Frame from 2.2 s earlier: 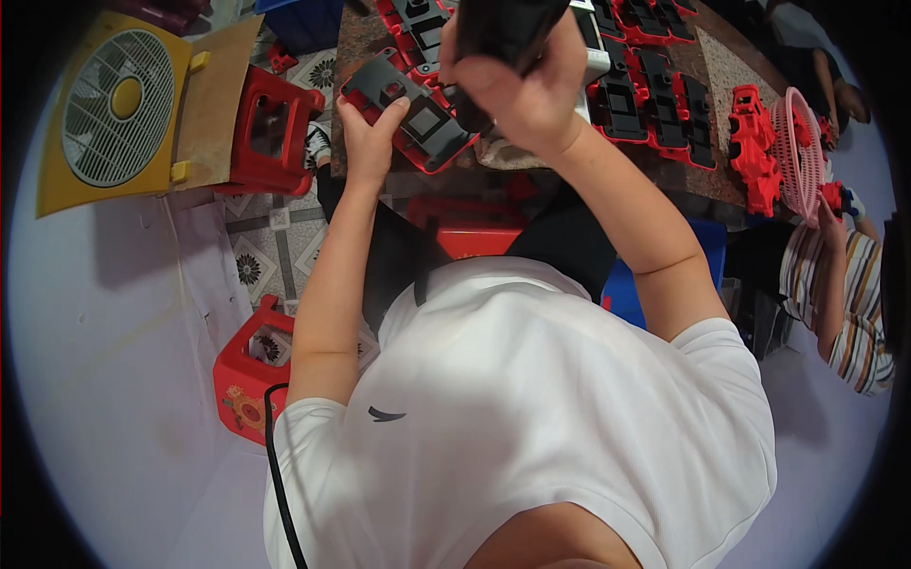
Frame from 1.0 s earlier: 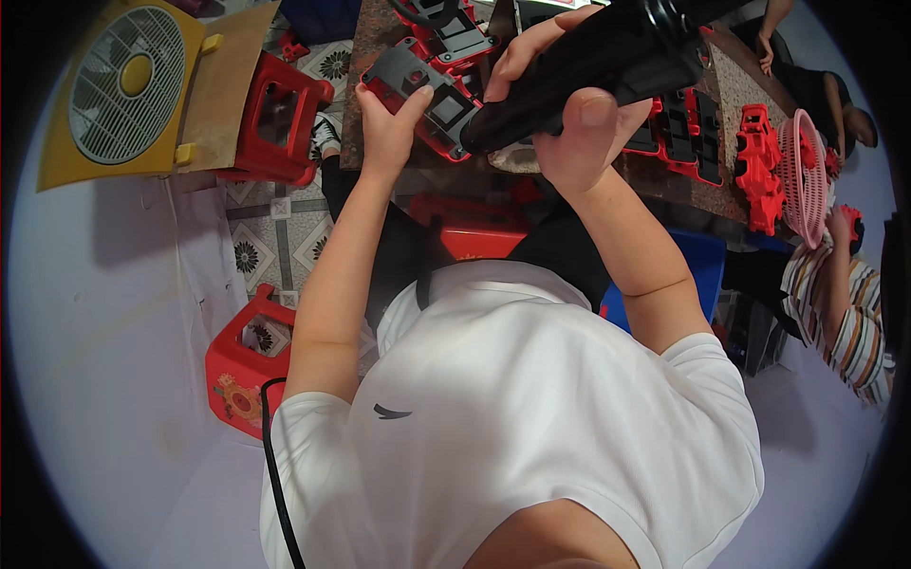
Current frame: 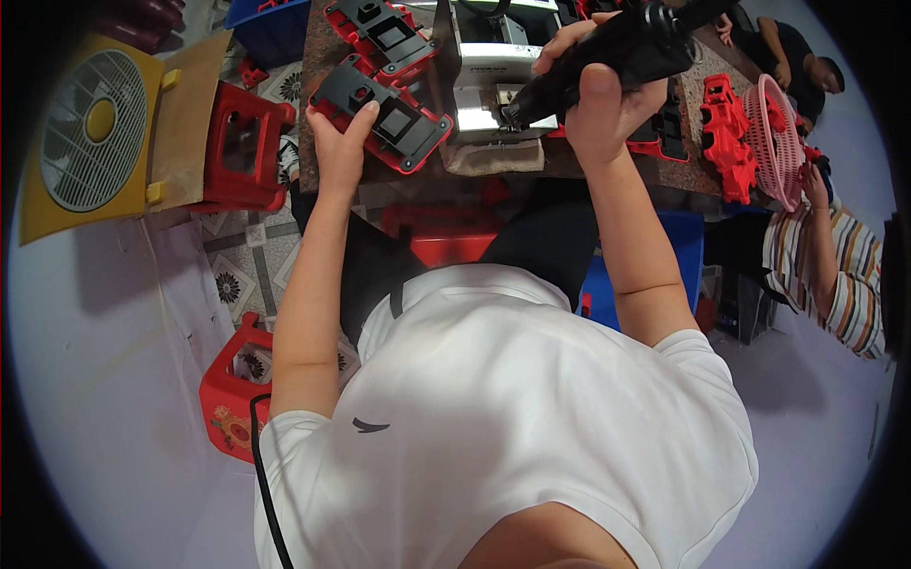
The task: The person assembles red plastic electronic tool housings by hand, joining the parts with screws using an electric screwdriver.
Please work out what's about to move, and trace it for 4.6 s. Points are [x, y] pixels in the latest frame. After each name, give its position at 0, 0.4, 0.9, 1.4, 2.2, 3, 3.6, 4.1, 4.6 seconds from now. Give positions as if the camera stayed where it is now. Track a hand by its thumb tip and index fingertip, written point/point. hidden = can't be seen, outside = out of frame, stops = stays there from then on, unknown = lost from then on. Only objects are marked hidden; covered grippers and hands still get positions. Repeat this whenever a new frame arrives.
black electric screwdriver: [601, 64] [523, 30] outside outside [585, 58] [603, 93] [325, 8] [246, 15] [297, 5]
right hand: [584, 65]/[590, 11] outside outside outside [576, 64]/[574, 12] [590, 92]/[607, 36] outside [197, 26]/outside outside

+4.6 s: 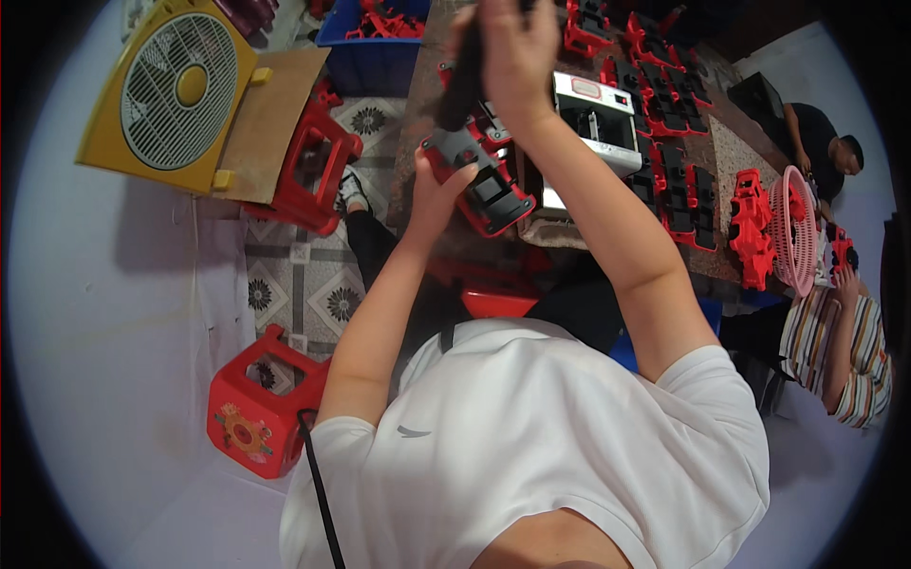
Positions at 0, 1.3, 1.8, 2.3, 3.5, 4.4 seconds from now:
black electric screwdriver: [470, 68] hidden [700, 245] [709, 227] [728, 194] [681, 169]
red and black plastic housing: [478, 178] [708, 350] hidden hidden hidden hidden
red and black plastic housing: [484, 111] [757, 299] hidden hidden hidden hidden
red and black plastic housing: hidden outside outside [540, 3] [464, 67] [482, 170]
left hand: [471, 168]/[445, 140] [715, 348]/[737, 306] [588, 110]/[592, 119] [523, 28]/[535, 4] [462, 116]/[482, 69] [475, 157]/[441, 121]
right hand: outside [534, 258]/[539, 223] [699, 237]/[696, 224] [720, 221]/[704, 208] [739, 205]/[713, 149] [665, 162]/[678, 139]

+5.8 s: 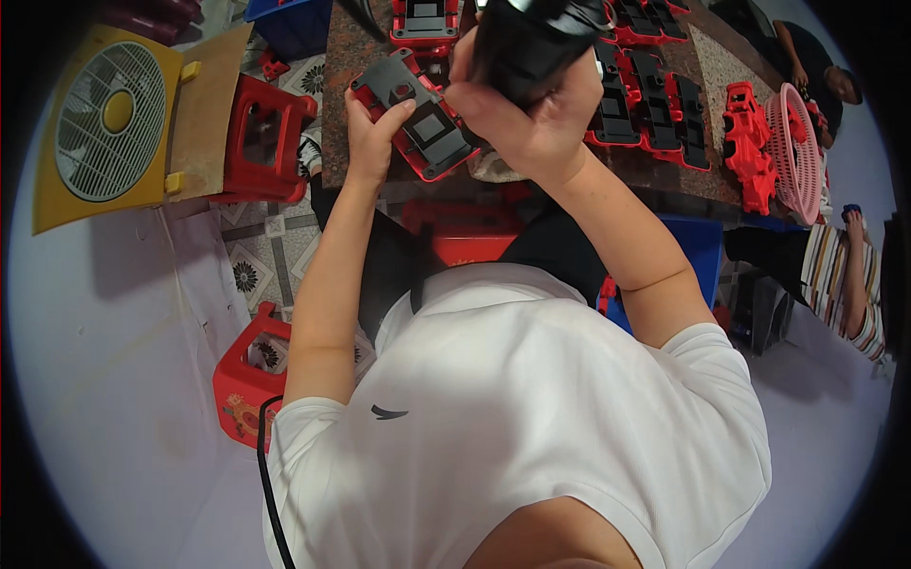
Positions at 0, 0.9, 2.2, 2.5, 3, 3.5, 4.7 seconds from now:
black electric screwdriver: [527, 46] [584, 78] [649, 81] [636, 95] [505, 2] [625, 44] outside
right hand: [431, 118]/[496, 11] [612, 45]/[590, 2] [656, 89]/[634, 25] [635, 117]/[625, 46] outside [638, 25]/outside outside

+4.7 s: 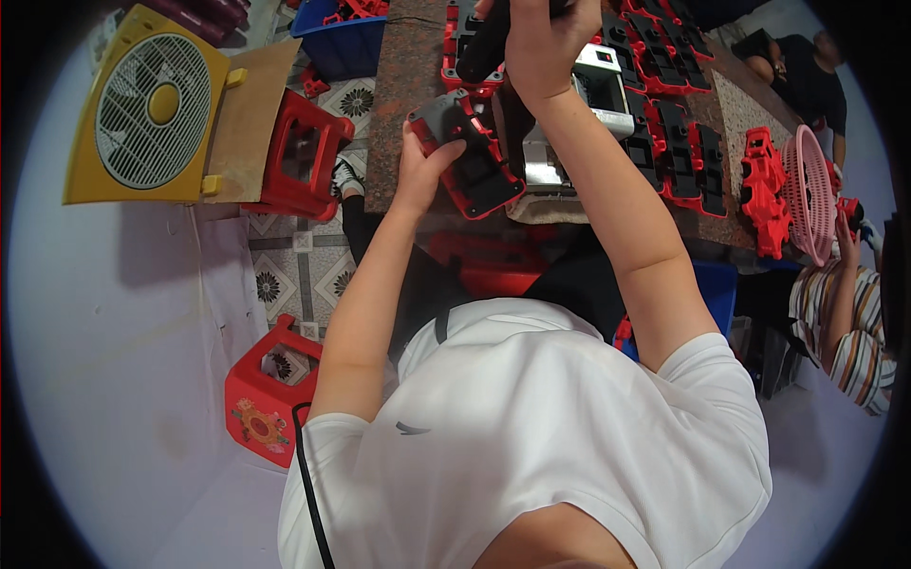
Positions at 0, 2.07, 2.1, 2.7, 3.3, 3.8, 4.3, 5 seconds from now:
black electric screwdriver: [495, 36] [484, 21] [485, 21] [458, 24] [498, 63] [656, 140] [467, 55] [366, 26]
red and black plastic housing: [465, 154] [443, 136] [445, 136] [438, 140] [452, 149] [490, 161] [446, 167] [410, 158]
right hand: outside outside [487, 5]/outside outside outside [632, 147]/[638, 91] outside [311, 31]/outside

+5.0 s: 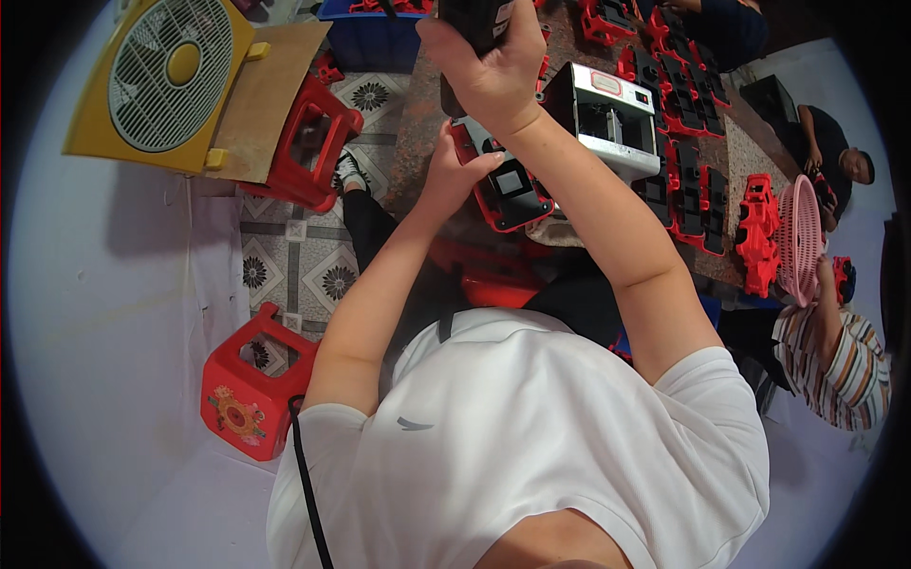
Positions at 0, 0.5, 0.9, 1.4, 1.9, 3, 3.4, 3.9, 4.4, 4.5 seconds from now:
black electric screwdriver: [473, 31] [738, 185] [730, 260] [728, 235] [733, 255] [701, 206] [690, 179] [703, 210] [663, 172] [668, 178]
red and black plastic housing: [498, 174] [552, 154] [597, 176] [520, 140] [509, 73] stops
red and black plastic housing: [511, 64] [511, 64] [515, 52] [466, 101] [445, 98] [496, 166] stops
left hand: [501, 154]/[475, 120] [484, 117]/[442, 76] [518, 42]/[510, 52] [422, 95]/[454, 91] [405, 97]/[432, 92] [485, 151]/[463, 127] stops
right hand: [419, 18]/outside [769, 205]/[746, 132] [730, 279]/[723, 213] [734, 254]/[720, 198] [755, 265]/[748, 218] [689, 204]/[708, 164] [671, 165]/[692, 145] [691, 210]/[706, 165] [699, 111]/[690, 110] [715, 127]/[698, 120]

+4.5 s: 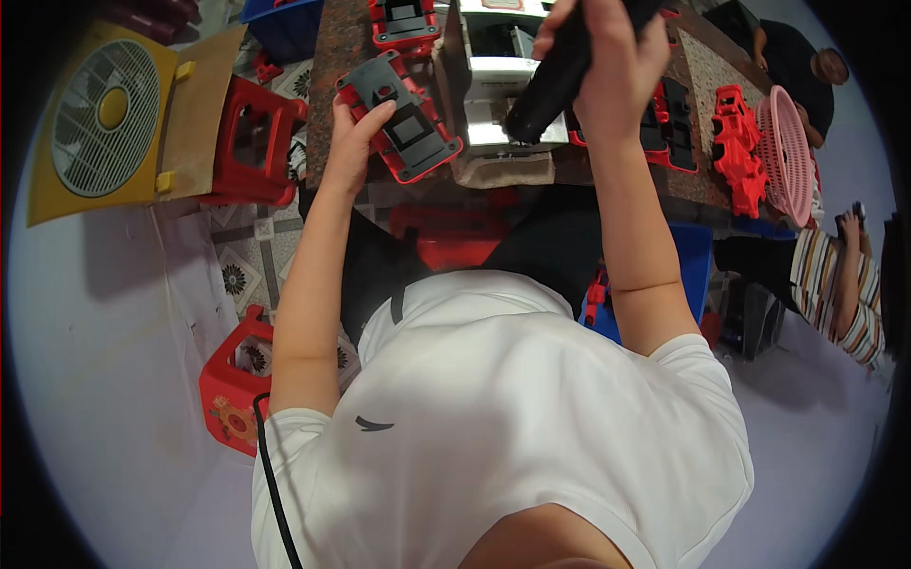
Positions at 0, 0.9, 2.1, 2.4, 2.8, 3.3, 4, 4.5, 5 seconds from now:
black electric screwdriver: [567, 64] [528, 38] [466, 78] [409, 63] [620, 81] [588, 52] [548, 57] outside [379, 3]
right hand: outside [511, 35]/outside [413, 130]/[425, 29] [401, 61]/[393, 32] [611, 68]/[622, 26] [568, 15]/[585, 3] outside outside outside

